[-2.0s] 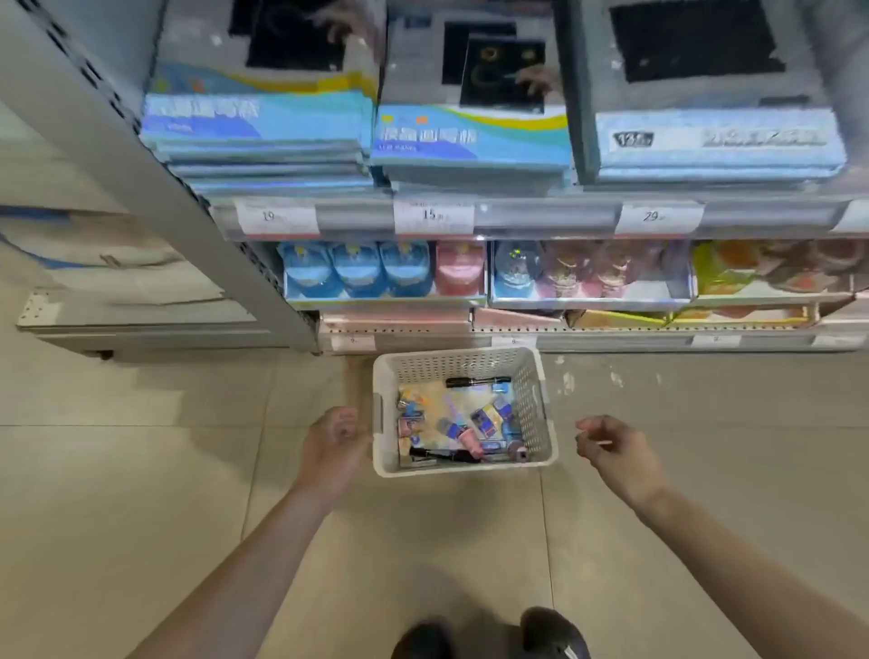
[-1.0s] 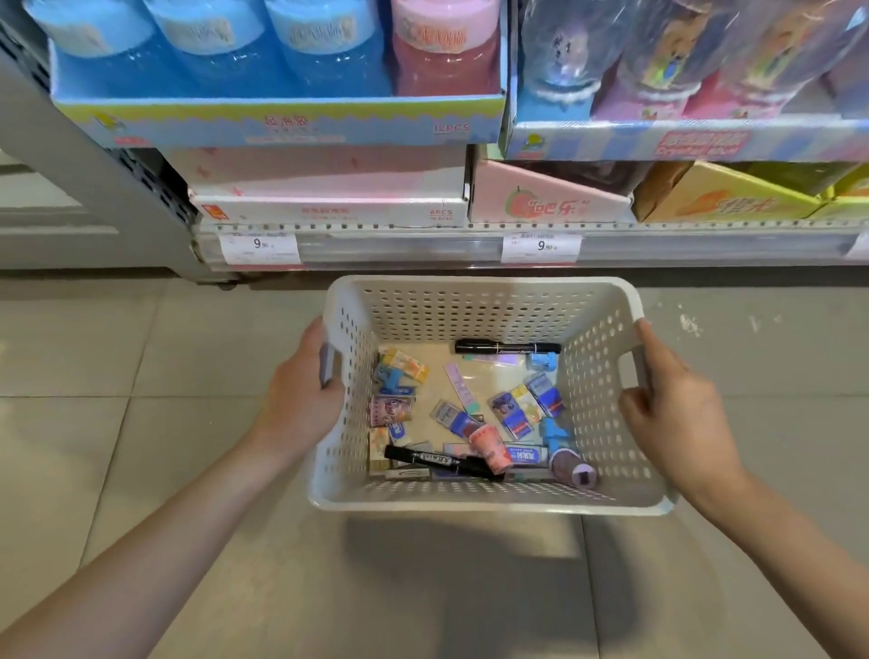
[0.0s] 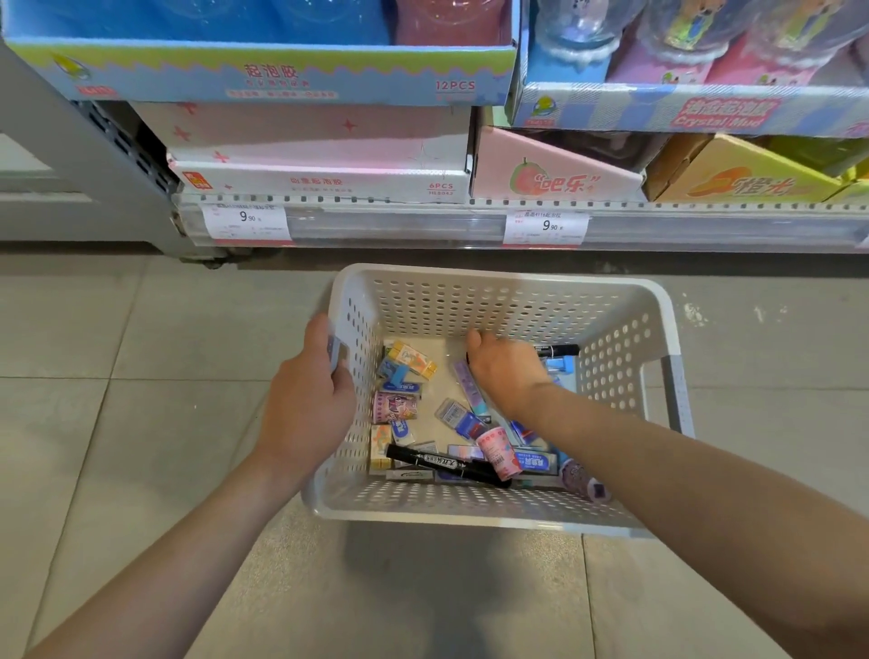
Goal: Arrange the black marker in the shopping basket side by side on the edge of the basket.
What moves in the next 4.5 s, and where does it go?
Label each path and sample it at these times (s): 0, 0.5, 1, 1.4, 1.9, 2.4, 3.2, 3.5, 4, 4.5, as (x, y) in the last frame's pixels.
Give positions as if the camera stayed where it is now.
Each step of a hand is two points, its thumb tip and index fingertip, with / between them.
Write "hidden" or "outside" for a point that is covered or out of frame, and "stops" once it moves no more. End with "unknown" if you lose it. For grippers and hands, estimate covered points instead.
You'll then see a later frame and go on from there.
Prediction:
black marker: (527, 352) (525, 374) (493, 369) (504, 357) (520, 352) stops
black marker: (447, 463) (447, 463) (447, 463) (447, 463) (447, 463) (450, 469) (526, 366) (527, 382) (496, 410) (507, 419)
left hand: (346, 357)/(335, 315) (345, 358)/(340, 319) (342, 360)/(342, 328) (345, 360)/(343, 329) (340, 357)/(339, 327) (341, 359)/(342, 331) (339, 359)/(342, 331) (341, 357)/(343, 329) (347, 355)/(346, 320) (342, 361)/(337, 321)
right hand: (501, 364)/(479, 331) (497, 379)/(495, 356) (473, 374)/(475, 354) (543, 360)/(525, 351) (552, 358)/(543, 356) (441, 448)/(448, 426) (532, 362)/(524, 341) (539, 393)/(531, 369) (495, 414)/(486, 386) (502, 422)/(510, 424)

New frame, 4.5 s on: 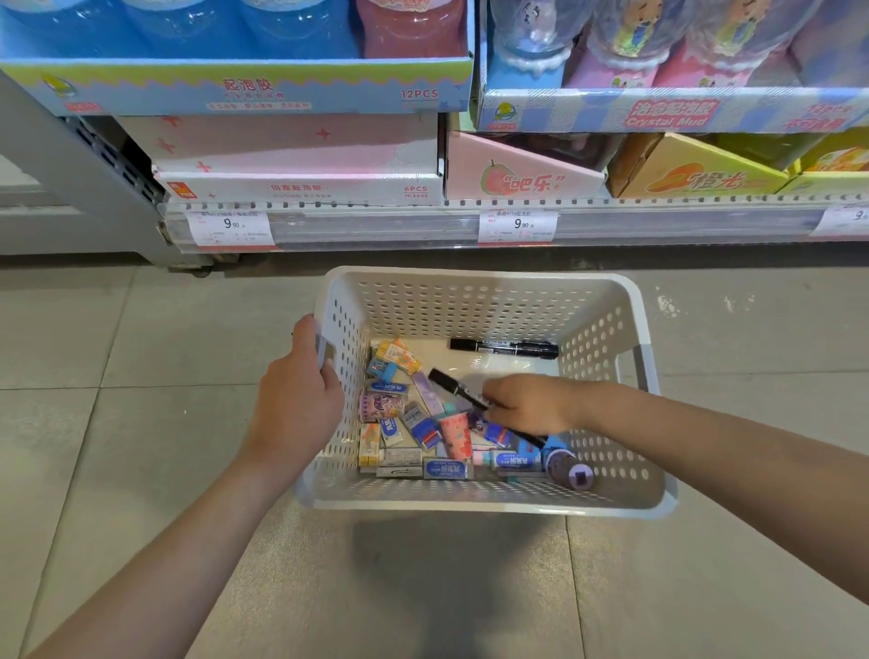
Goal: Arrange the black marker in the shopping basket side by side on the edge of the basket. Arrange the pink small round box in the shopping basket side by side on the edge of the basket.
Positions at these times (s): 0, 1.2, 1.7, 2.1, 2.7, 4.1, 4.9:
black marker: (487, 409) (495, 355) stops
lilac-pink small round box: (382, 406) (382, 406) (382, 406) (382, 406) (382, 406) (382, 375) (372, 336)
right hand: (483, 413)/(492, 415) (405, 372)/(383, 335) (404, 401)/(382, 349) (402, 388)/(378, 338) (407, 384)/(386, 356) (377, 388)/(391, 384) (378, 347)/(389, 333)

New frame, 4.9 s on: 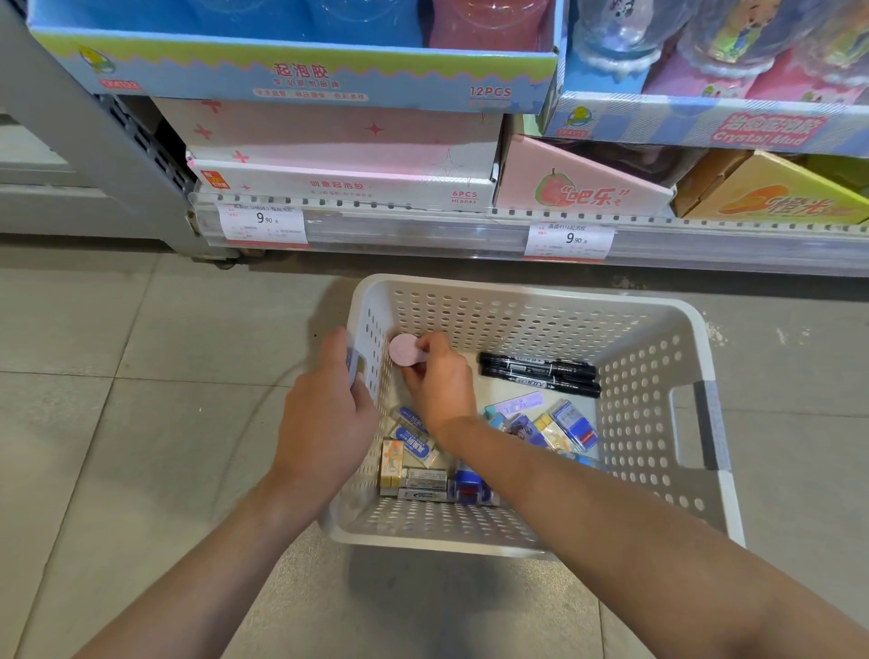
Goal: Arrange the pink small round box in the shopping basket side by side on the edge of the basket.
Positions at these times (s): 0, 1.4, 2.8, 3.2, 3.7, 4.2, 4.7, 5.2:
pink small round box: hidden (464, 384) (426, 355) stops
purple-pink small round box: hidden (622, 512) (622, 512) (622, 512) (564, 445) (515, 389) (466, 358) (459, 354)
left hand: (361, 371)/(356, 338) (357, 371)/(351, 327) (354, 373)/(347, 334) (342, 377)/(339, 341) (339, 384)/(341, 356) (349, 380)/(343, 361) (347, 367)/(346, 394) (349, 366)/(351, 385)
right hand: (406, 358)/(418, 344) (454, 391)/(454, 374) (456, 379)/(459, 352) (537, 421)/(529, 415) (579, 462)/(574, 444) (501, 401)/(520, 400) (462, 372)/(467, 347) (450, 364)/(466, 347)

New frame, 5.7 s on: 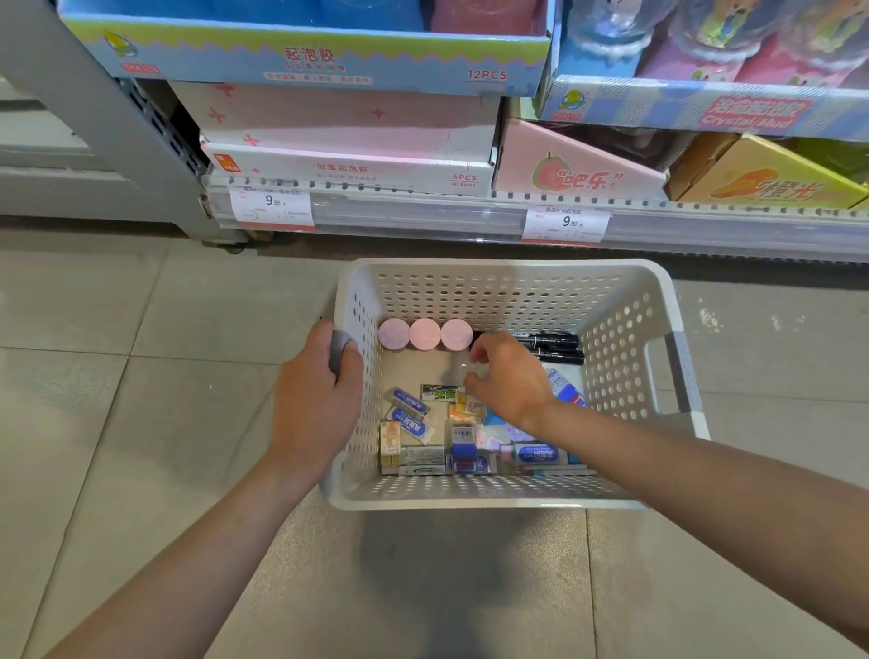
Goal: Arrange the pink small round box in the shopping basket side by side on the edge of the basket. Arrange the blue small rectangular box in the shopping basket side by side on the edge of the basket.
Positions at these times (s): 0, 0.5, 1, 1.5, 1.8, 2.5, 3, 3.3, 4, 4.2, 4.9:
blue small rectangular box: (409, 401) (409, 401) (406, 401) (411, 381) (403, 367) stops
blue small rectangular box: (410, 423) (410, 423) (410, 423) (410, 423) (410, 423) (410, 423) (410, 423) (410, 423) (404, 387) stops
right hand: (467, 373)/(473, 351) (461, 408)/(464, 387) (408, 413)/(417, 396) (406, 383)/(410, 371) (420, 368)/(423, 363) (441, 374)/(426, 367) (455, 396)/(442, 369) (441, 392)/(435, 382) (418, 387)/(417, 371) (424, 385)/(421, 377) (498, 389)/(489, 397)

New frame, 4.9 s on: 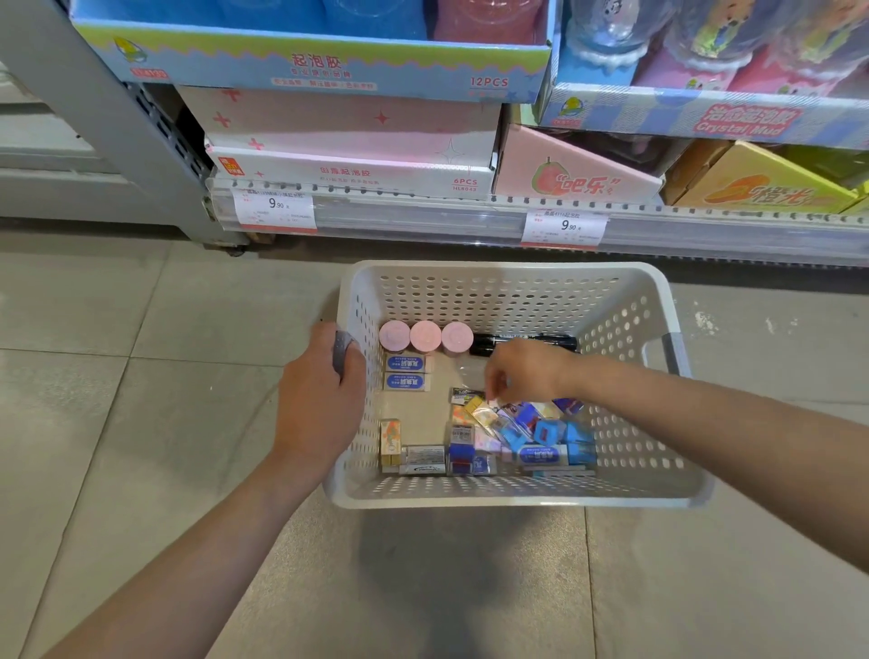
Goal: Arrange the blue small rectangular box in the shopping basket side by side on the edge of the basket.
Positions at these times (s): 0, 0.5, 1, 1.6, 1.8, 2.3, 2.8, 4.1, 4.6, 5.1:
blue small rectangular box: (540, 454) (540, 454) (503, 419) (452, 403) (454, 415) (418, 372) (404, 362) stops
blue small rectangular box: (472, 465) (472, 465) (472, 465) (472, 465) (472, 465) (472, 465) (472, 465) (473, 467) (481, 439) (417, 379)
right hand: (498, 391)/(489, 398) (528, 447)/(515, 424) (509, 428)/(523, 423) (446, 404)/(444, 393) (450, 413)/(435, 391) (427, 365)/(436, 364) (422, 370)/(427, 364) (484, 451)/(491, 448) (484, 448)/(517, 450) (436, 382)/(435, 388)

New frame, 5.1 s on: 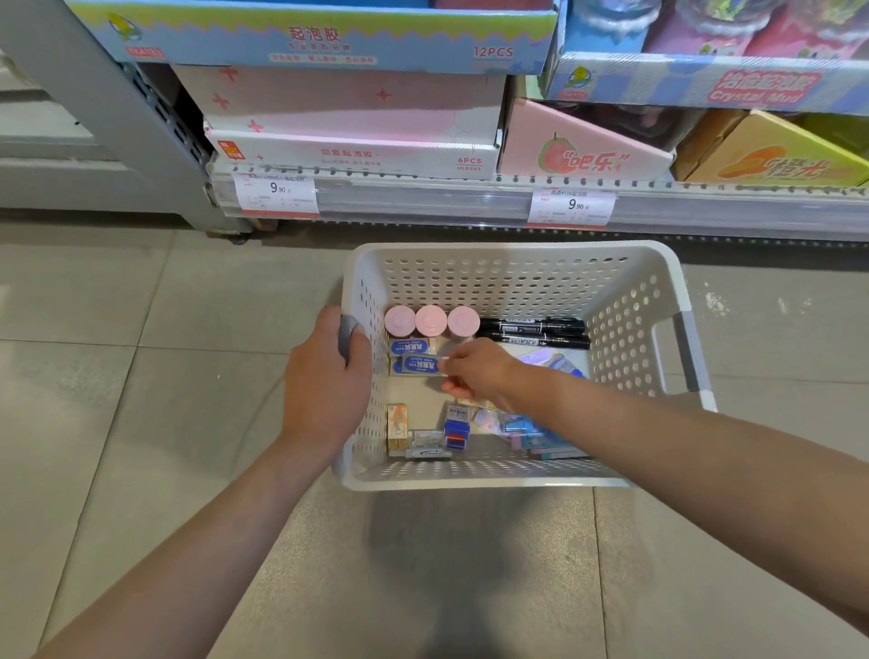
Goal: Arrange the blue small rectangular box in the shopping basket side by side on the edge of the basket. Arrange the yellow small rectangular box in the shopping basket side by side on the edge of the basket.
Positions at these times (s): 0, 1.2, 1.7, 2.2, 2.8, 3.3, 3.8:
yellow small rectangular box: (398, 421) (398, 421) (397, 420) (427, 397) (419, 390) (408, 385) (409, 386)
right hand: (442, 367)/(441, 373) (430, 354)/(432, 369) (402, 428)/(393, 402) (433, 400)/(419, 394) (428, 391)/(426, 383) (427, 382)/(439, 378) (467, 381)/(468, 374)

